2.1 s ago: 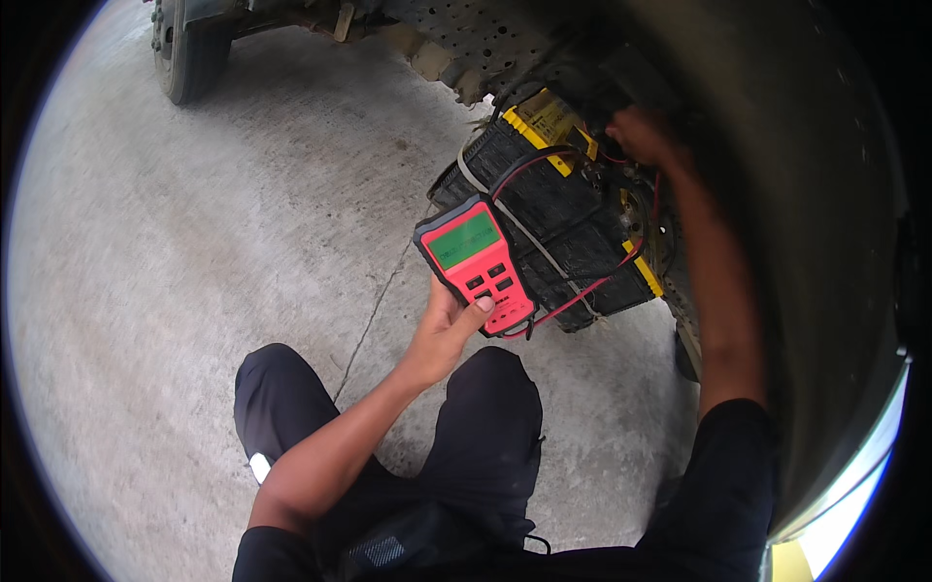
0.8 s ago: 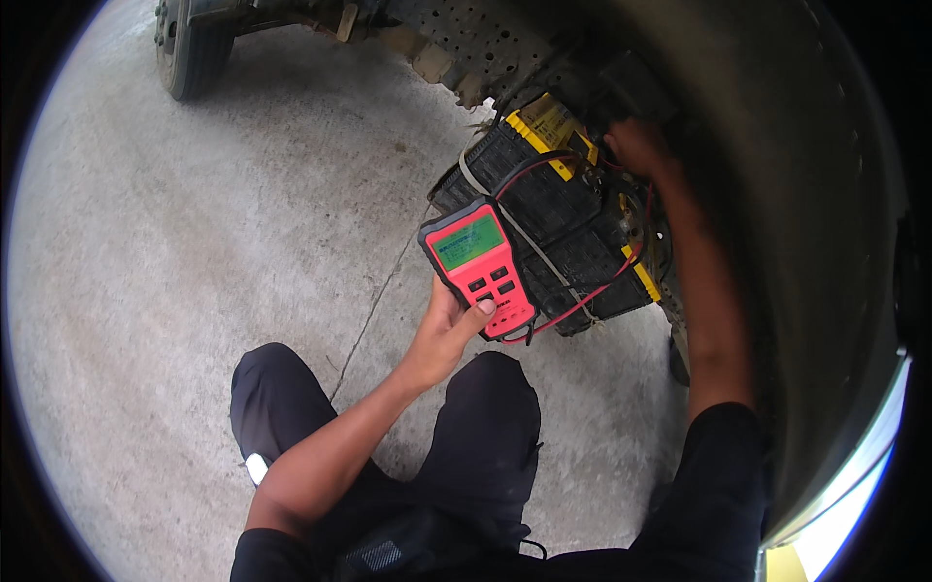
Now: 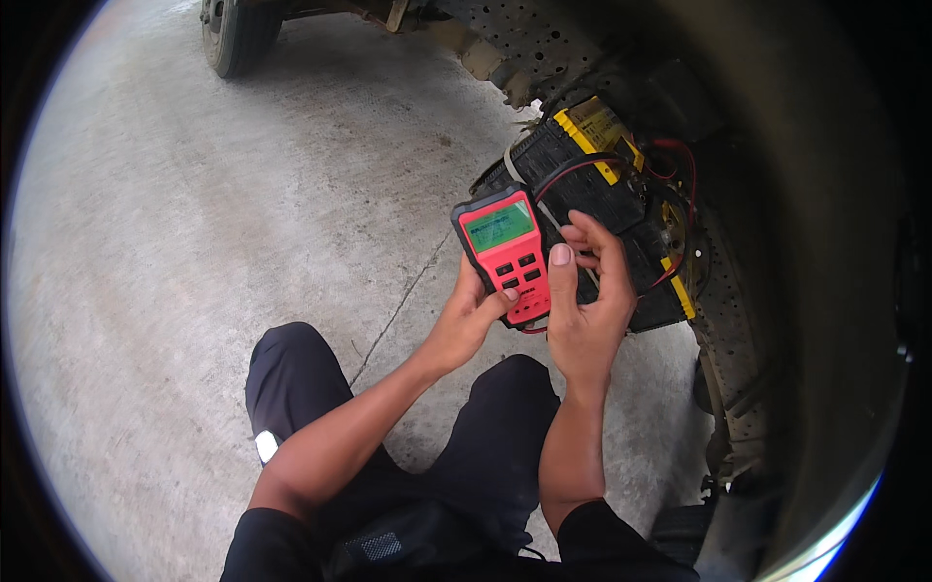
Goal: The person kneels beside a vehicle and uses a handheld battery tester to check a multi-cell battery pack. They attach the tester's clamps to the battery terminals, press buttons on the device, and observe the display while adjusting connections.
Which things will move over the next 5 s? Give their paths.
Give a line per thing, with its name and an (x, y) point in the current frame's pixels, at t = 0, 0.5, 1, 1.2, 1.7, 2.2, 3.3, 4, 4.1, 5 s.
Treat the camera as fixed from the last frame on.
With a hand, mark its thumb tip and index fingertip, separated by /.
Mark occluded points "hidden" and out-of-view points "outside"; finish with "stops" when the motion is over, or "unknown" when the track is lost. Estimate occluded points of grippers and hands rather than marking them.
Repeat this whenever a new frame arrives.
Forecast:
black tester clamp: (654, 182) (654, 182) (654, 182) (654, 182) (654, 182) (654, 182) (647, 189) (673, 166) (673, 166) (653, 145)
left hand: (516, 291)/(495, 231) (500, 308)/(500, 237) (502, 309)/(496, 237) (497, 310)/(487, 237) (494, 309)/(489, 233) (491, 310)/(486, 233) (503, 301)/(492, 240) (500, 307)/(488, 244) (499, 308)/(488, 244) (508, 308)/(496, 245)
right hand: (561, 248)/(575, 216) (509, 288)/(534, 216) (511, 290)/(532, 220) (510, 287)/(531, 216) (507, 288)/(529, 218) (505, 286)/(526, 217) (627, 200)/(660, 188) (675, 162)/(673, 157) (671, 161)/(669, 156) (657, 136)/(651, 138)

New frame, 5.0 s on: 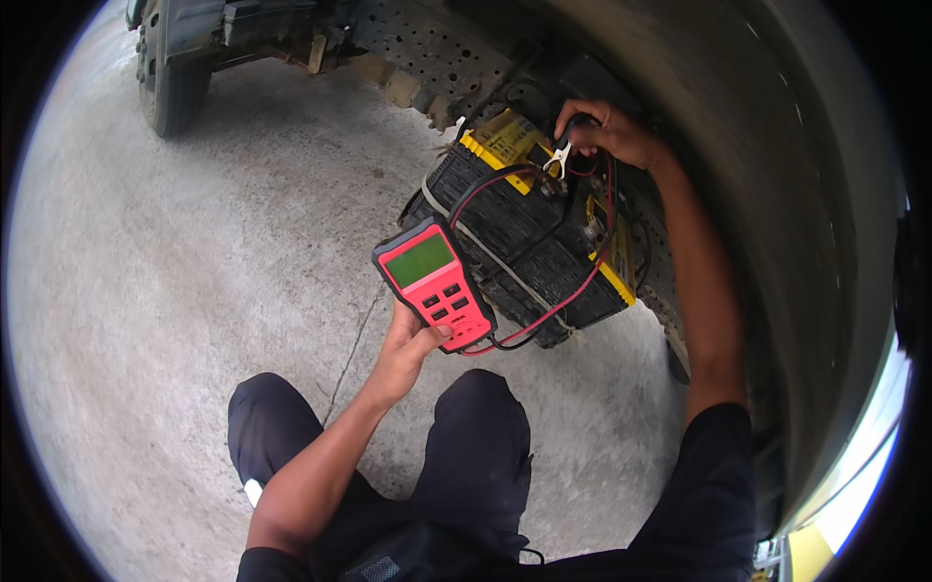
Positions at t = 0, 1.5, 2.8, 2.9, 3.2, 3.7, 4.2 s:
black tester clamp: (565, 145) (579, 191) (590, 211) (584, 219) (557, 212) (549, 214) (550, 216)
right hand: (565, 137)/(562, 140) (578, 203)/(586, 182) (585, 218)/(603, 211) (582, 223)/(597, 224) (565, 214)/(573, 228) (541, 197)/(558, 217) (535, 208)/(560, 221)

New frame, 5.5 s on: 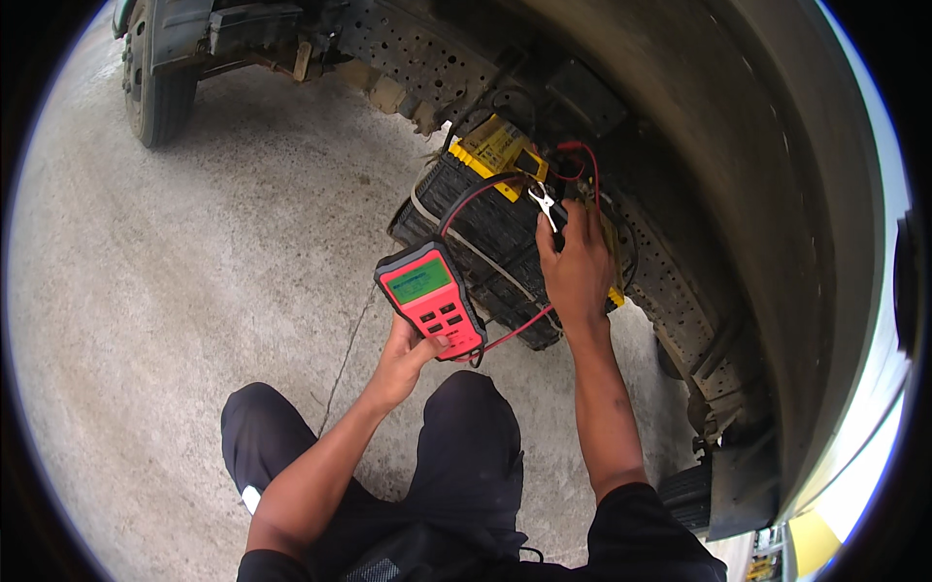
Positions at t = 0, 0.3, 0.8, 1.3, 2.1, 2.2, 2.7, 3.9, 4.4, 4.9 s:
red handheld battery tester: (431, 300) (431, 298) (422, 287) (431, 290) (436, 295) (436, 294) (432, 296) (432, 297) (443, 325) (429, 309)
black tester clamp: (549, 211) (544, 216) (544, 216) (544, 216) (544, 216) (544, 216) (544, 216) (555, 213) (489, 296) (492, 312)
left hand: (442, 339)/(427, 289) (446, 335)/(427, 284) (424, 332)/(410, 273) (435, 341)/(415, 271) (443, 345)/(417, 275) (443, 344)/(417, 274) (440, 345)/(414, 275) (444, 343)/(426, 287) (451, 344)/(459, 310) (436, 333)/(443, 303)
right hand: (545, 219)/(565, 209) (539, 234)/(561, 211) (437, 321)/(438, 269) (436, 323)/(440, 274) (441, 325)/(445, 280) (441, 325)/(445, 280) (438, 326)/(442, 279) (558, 225)/(575, 223) (489, 322)/(504, 284) (489, 225)/(503, 215)

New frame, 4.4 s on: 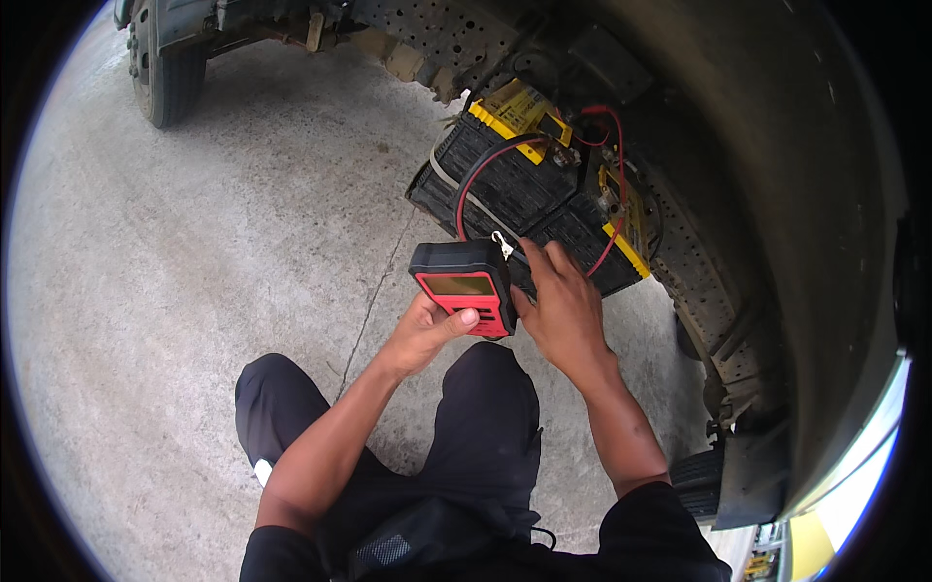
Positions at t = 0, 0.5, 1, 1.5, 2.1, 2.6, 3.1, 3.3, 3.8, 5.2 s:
red handheld battery tester: (463, 290) (449, 273) (452, 291) (470, 299) (463, 304) (463, 316) (456, 308) (462, 303) (454, 299) (468, 281)
black tester clamp: (511, 259) (513, 275) (517, 296) (532, 300) (515, 305) (518, 310) (582, 227) (589, 197) (594, 172) (586, 135)
thick black and red battery cable: (488, 156) (488, 156) (542, 199) (482, 156) stops
left hand: (471, 309)/(480, 274) (456, 298)/(463, 266) (462, 320)/(465, 266) (477, 331)/(481, 271) (476, 336)/(484, 269) (471, 349)/(494, 284) (474, 343)/(491, 269) (477, 338)/(494, 267) (473, 331)/(491, 277) (477, 309)/(493, 279)
right hand: (511, 287)/(526, 248) (512, 185)/(526, 177) (517, 196)/(522, 227) (571, 154)/(578, 139) (503, 298)/(488, 317) (512, 306)/(484, 306) (592, 216)/(560, 228) (597, 187)/(583, 200) (597, 184)/(594, 184) (590, 135)/(579, 129)

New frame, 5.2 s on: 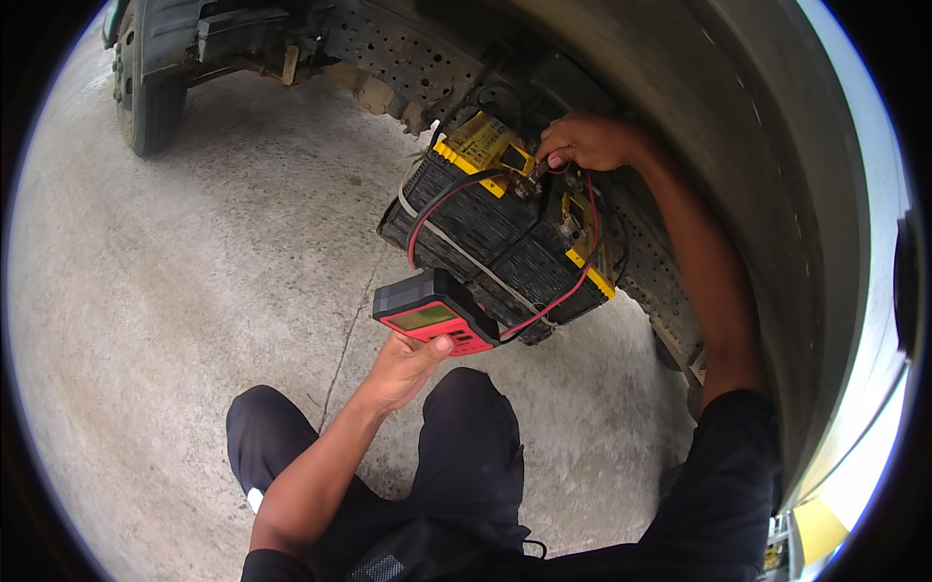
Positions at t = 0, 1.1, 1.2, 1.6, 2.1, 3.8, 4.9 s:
red handheld battery tester: (435, 313) (435, 311) (438, 311) (437, 308) (430, 294) (427, 300) (434, 302)
black tester clamp: (545, 164) (544, 194) stops
left hand: (445, 339)/(458, 309) (446, 335)/(456, 305) (447, 337)/(456, 307) (445, 329)/(455, 301) (447, 318)/(439, 283) (441, 328)/(422, 285) (447, 328)/(432, 289)
right hand: (548, 164)/(538, 159) (559, 213)/(554, 193) (557, 214)/(553, 192) (555, 219)/(548, 184) (469, 289)/(479, 248) (437, 322)/(453, 254) (547, 144)/(553, 124)

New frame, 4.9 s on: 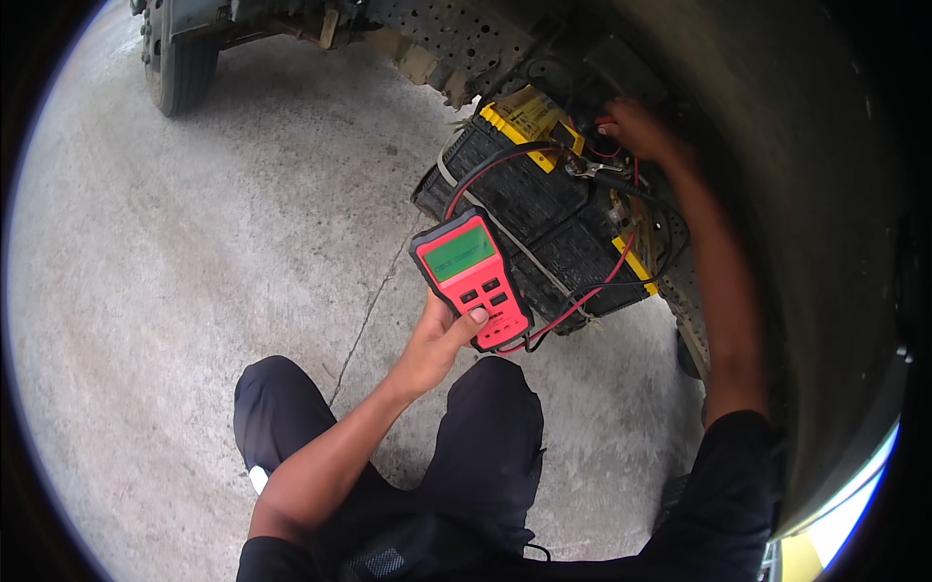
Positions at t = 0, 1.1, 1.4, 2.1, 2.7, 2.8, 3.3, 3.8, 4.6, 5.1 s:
red tester clamp: (604, 121) (592, 137) (598, 133) (600, 133) (600, 133) (600, 133) (600, 133) (600, 133) (615, 124) (602, 112)
left hand: (482, 309)/(469, 264) (480, 307)/(466, 259) (482, 307)/(467, 258) (479, 307)/(463, 258) (472, 305)/(453, 249) (472, 308)/(453, 250) (474, 309)/(462, 258) (467, 313)/(454, 261) (468, 311)/(461, 266) (470, 310)/(463, 266)
right hand: (600, 126)/(607, 106) (587, 138)/(598, 132) (593, 141)/(604, 128) (674, 126)/(678, 112) (476, 296)/(477, 252) (480, 302)/(483, 251) (482, 305)/(491, 251) (696, 192)/(703, 169) (605, 128)/(617, 122) (591, 127)/(594, 107)

